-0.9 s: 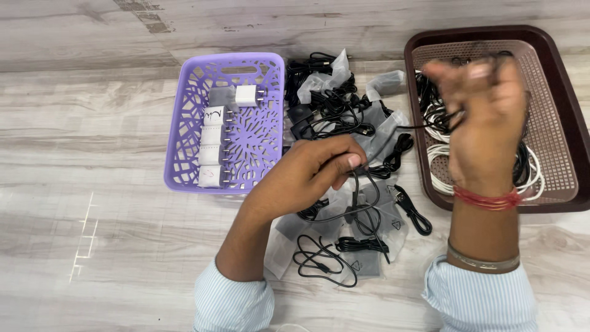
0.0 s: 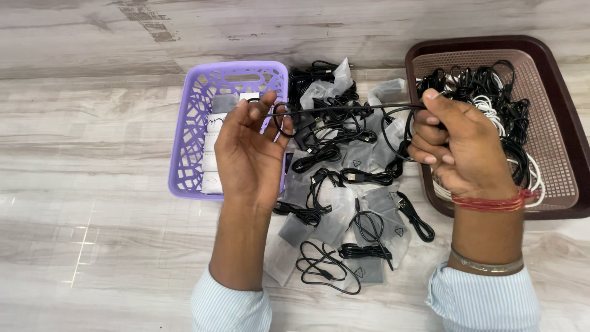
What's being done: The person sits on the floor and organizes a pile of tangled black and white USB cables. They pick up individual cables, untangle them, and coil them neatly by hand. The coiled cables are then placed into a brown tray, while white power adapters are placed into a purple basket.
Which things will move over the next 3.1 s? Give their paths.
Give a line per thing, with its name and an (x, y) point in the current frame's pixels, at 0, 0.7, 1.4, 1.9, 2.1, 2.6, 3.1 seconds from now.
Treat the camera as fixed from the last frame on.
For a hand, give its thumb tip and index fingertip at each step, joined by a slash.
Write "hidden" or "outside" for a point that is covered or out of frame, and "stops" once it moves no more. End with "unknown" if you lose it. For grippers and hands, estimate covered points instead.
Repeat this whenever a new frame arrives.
black USB cable: (387, 107) (461, 96) (464, 118) (333, 191) (356, 217) (381, 129) (426, 88)
left hand: (238, 101)/(251, 115) (339, 148)/(341, 128) (340, 184)/(313, 197) (297, 133)/(294, 69) (258, 100)/(245, 58) (337, 138)/(336, 105) (310, 132)/(309, 139)
right hand: (435, 92)/(442, 122) (548, 79)/(532, 116) (587, 91)/(561, 72) (343, 175)/(319, 169) (359, 229)/(356, 249) (403, 115)/(376, 145) (495, 81)/(477, 118)

